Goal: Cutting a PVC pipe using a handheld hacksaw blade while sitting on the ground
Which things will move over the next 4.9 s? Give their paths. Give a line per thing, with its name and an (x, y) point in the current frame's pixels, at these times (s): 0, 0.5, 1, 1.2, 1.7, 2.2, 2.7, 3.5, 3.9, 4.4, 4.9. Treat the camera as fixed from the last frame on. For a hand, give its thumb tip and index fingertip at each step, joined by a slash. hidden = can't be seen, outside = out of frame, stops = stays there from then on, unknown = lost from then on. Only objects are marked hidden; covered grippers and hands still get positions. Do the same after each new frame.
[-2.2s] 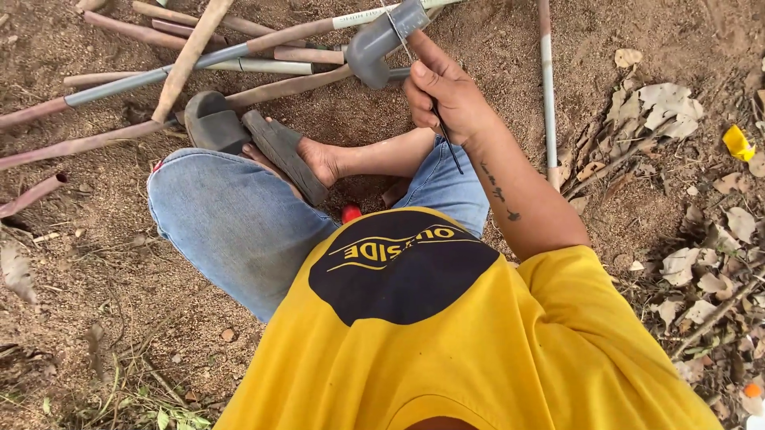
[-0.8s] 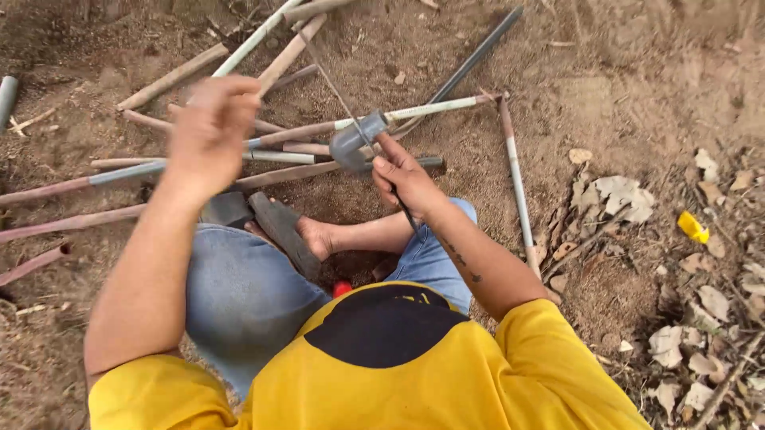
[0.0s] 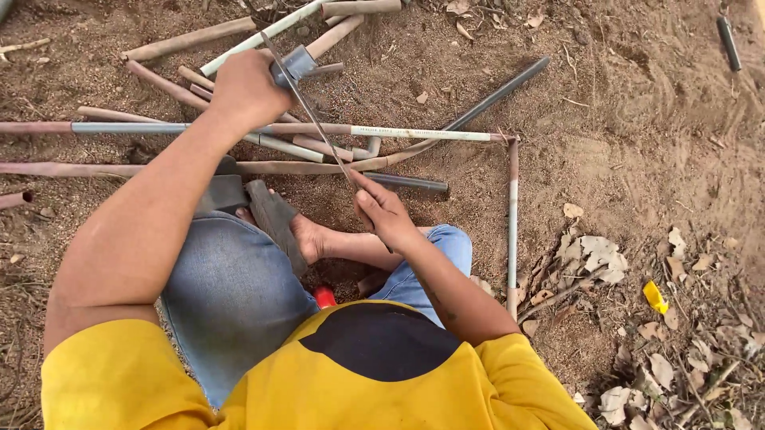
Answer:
grey PVC elbow with pipe stub: (287, 69) (290, 82) (303, 87) (269, 67) (294, 89) (288, 92) (286, 98) (300, 89) (299, 87) (294, 82) (285, 73)
hacksaw blade: (307, 110) (308, 123) (313, 106) (297, 117) (302, 105) (298, 107) (292, 119) (310, 111) stops
left hand: (286, 100)/(277, 93) (280, 103)/(269, 93) (288, 109)/(276, 98) (263, 94)/(257, 85) (291, 114)/(282, 98) (289, 120)/(272, 100) (287, 121)/(273, 102) (299, 115)/(291, 102) (300, 114)/(293, 104) (291, 100)/(280, 86) (287, 97)/(275, 84)
right hand: (359, 192)/(348, 170) (344, 229)/(332, 203) (357, 201)/(341, 183) (353, 213)/(336, 197) (353, 204)/(335, 195) (347, 206)/(328, 202) (347, 208)/(329, 205) (356, 208)/(336, 205) (359, 209)/(338, 207) (360, 216)/(342, 212) (359, 217)/(342, 215)

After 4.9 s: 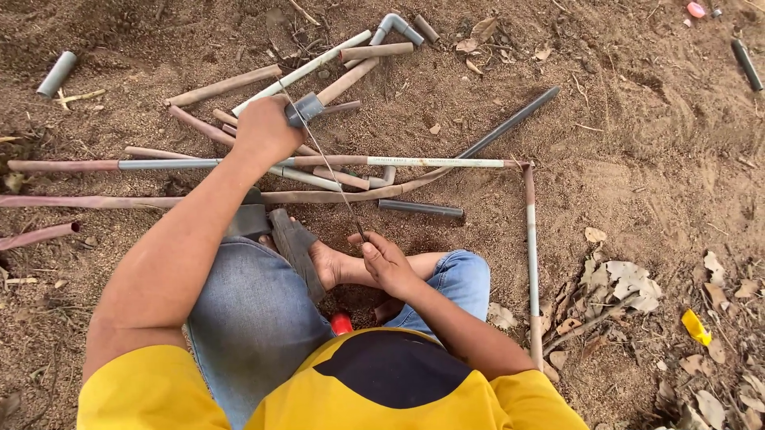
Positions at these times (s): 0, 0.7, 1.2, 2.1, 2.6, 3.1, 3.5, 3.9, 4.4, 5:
grey PVC elbow with pipe stub: (299, 112) (305, 124) (301, 117) (301, 106) (317, 127) (324, 122) (325, 133) (330, 134) (301, 114) (279, 94)
hacksaw blade: (318, 146) (331, 138) (337, 133) (321, 148) (326, 144) (327, 129) (324, 125) (328, 126) (313, 138) (307, 139)
left hand: (300, 133)/(290, 122) (315, 151)/(317, 128) (300, 143)/(301, 118) (279, 130)/(278, 121) (294, 141)/(292, 130) (301, 139)/(300, 129) (307, 144)/(299, 129) (315, 150)/(308, 131) (289, 131)/(281, 118) (265, 120)/(264, 112)
right hand: (369, 243)/(352, 241) (389, 225)/(368, 224) (388, 228)/(369, 228) (370, 246)/(361, 216) (364, 233)/(357, 205) (360, 227)/(354, 199) (360, 220)/(354, 193) (365, 220)/(358, 194) (362, 237)/(354, 211) (368, 239)/(357, 211)

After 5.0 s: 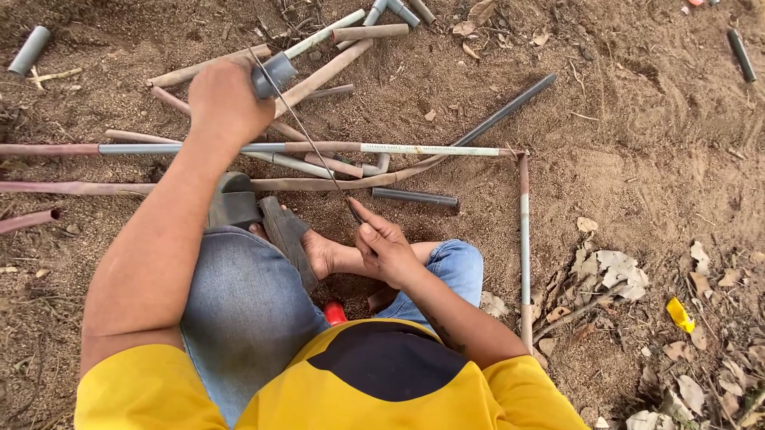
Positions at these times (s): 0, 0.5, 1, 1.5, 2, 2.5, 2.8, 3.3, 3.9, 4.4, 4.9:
grey PVC elbow with pipe stub: (269, 76) (295, 93) (304, 100) (298, 93) (290, 94) (281, 89) (311, 105) (293, 103) (332, 142) (319, 129) (298, 107)
hacksaw blade: (299, 124) (312, 119) (319, 112) (320, 112) (318, 122) (309, 132) (326, 121) (314, 130) (332, 118) (324, 123) (313, 121)
left hand: (255, 103)/(253, 95) (290, 124)/(292, 115) (314, 130)/(328, 97) (298, 135)/(306, 105) (285, 121)/(281, 103) (278, 115)/(271, 105) (297, 128)/(290, 115) (284, 132)/(280, 121) (320, 161)/(312, 147) (312, 152)/(298, 139) (299, 135)/(283, 122)
right hand: (362, 229)/(352, 201) (370, 217)/(359, 193) (384, 204)/(366, 186) (381, 213)/(368, 191) (378, 222)/(362, 206) (359, 227)/(347, 205) (362, 213)/(346, 194) (359, 222)/(342, 207) (369, 212)/(352, 199) (364, 215)/(348, 203) (361, 219)/(345, 207)

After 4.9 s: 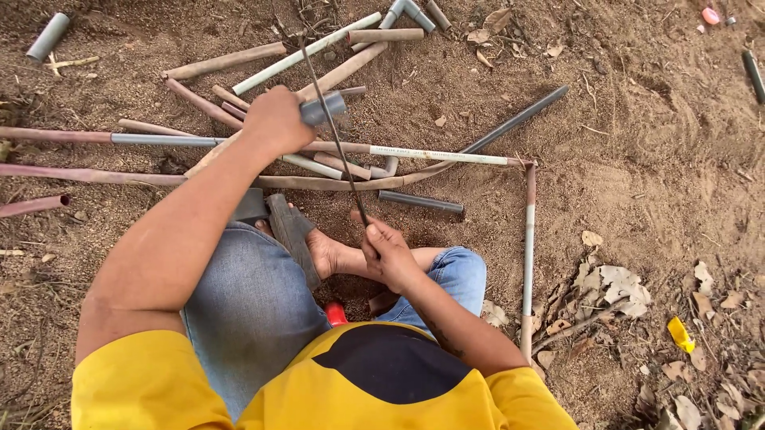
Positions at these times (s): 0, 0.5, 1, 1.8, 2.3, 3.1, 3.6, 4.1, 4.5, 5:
grey PVC elbow with pipe stub: (317, 111) (331, 130) (355, 143) (328, 120) (341, 136) (322, 116) (339, 137) (315, 122) (325, 137) (310, 116)
hacksaw blade: (331, 125) (336, 125) (357, 119) (340, 132) (345, 127) (335, 128) (343, 126) (326, 134) (333, 134) (325, 129)
left hand: (316, 138)/(301, 125) (319, 149)/(310, 136) (335, 159)/(329, 144) (322, 144)/(308, 131) (332, 154)/(322, 138) (320, 140)/(308, 127) (320, 158)/(320, 148) (302, 150)/(295, 140) (311, 152)/(305, 138) (305, 144)/(298, 125)
right hand: (372, 223)/(356, 210) (376, 219)/(360, 207) (384, 212)/(368, 198) (377, 224)/(362, 211) (379, 223)/(363, 208) (376, 230)/(361, 216) (374, 221)/(359, 207) (367, 239)/(353, 223) (372, 224)/(357, 211) (370, 228)/(355, 214)

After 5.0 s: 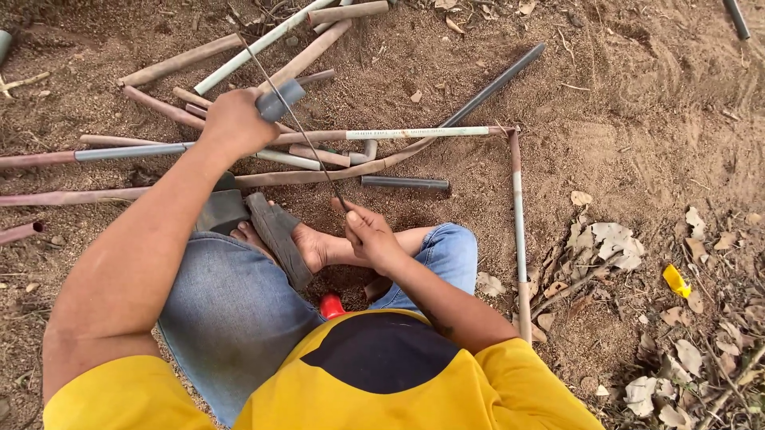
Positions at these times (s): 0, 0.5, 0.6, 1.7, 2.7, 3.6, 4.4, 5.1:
grey PVC elbow with pipe stub: (275, 103) (273, 99) (268, 97) (255, 93) (286, 103) (276, 93) (306, 108) (254, 80)
hacksaw blade: (292, 115) (294, 117) (290, 116) (288, 132) (316, 129) (338, 121) (312, 106) (284, 111)
left hand: (273, 133)/(263, 113) (274, 127)/(264, 107) (264, 126)/(258, 109) (262, 123)/(256, 113) (290, 131)/(288, 98) (263, 119)/(261, 100) (287, 130)/(281, 120) (251, 112)/(251, 98)
right hand: (351, 213)/(334, 200) (351, 219)/(337, 205) (348, 221)/(333, 206) (343, 222)/(328, 206) (368, 213)/(350, 208) (363, 201)/(356, 185) (350, 192)/(346, 150) (350, 221)/(339, 177)

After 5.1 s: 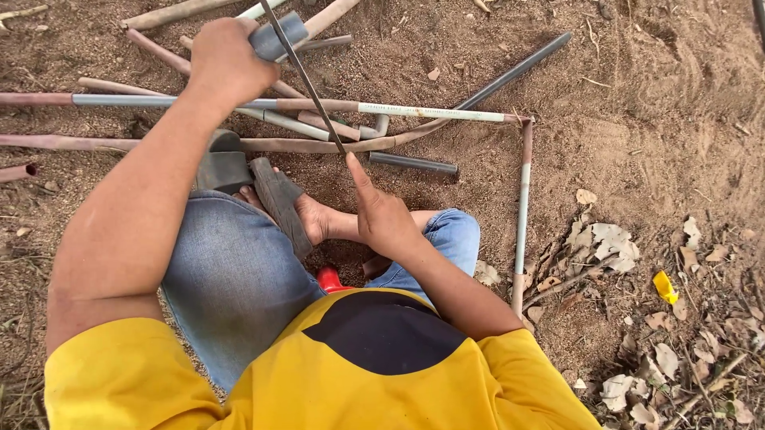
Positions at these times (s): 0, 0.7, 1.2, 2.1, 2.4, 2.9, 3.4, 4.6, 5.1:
grey PVC elbow with pipe stub: (273, 39) (306, 86) (279, 57) (308, 76) (300, 51) (286, 52) (282, 47) (324, 81) (310, 82)
hacksaw blade: (304, 78) (309, 70) (303, 72) (320, 84) (324, 83) (307, 76) (306, 71) (325, 59) (312, 65)
left hand: (267, 74)/(268, 59) (276, 102)/(272, 93) (275, 89)/(266, 81) (287, 97)/(287, 85) (287, 83)/(291, 72) (272, 82)/(274, 67) (269, 80)/(269, 72) (310, 99)/(294, 87) (288, 105)/(283, 97)
right hand: (362, 201)/(355, 155) (358, 195)/(354, 142) (360, 198)/(355, 148) (365, 195)/(362, 148) (368, 193)/(367, 144) (358, 200)/(356, 149) (360, 202)/(359, 155) (362, 175)/(362, 122) (356, 192)/(353, 140)

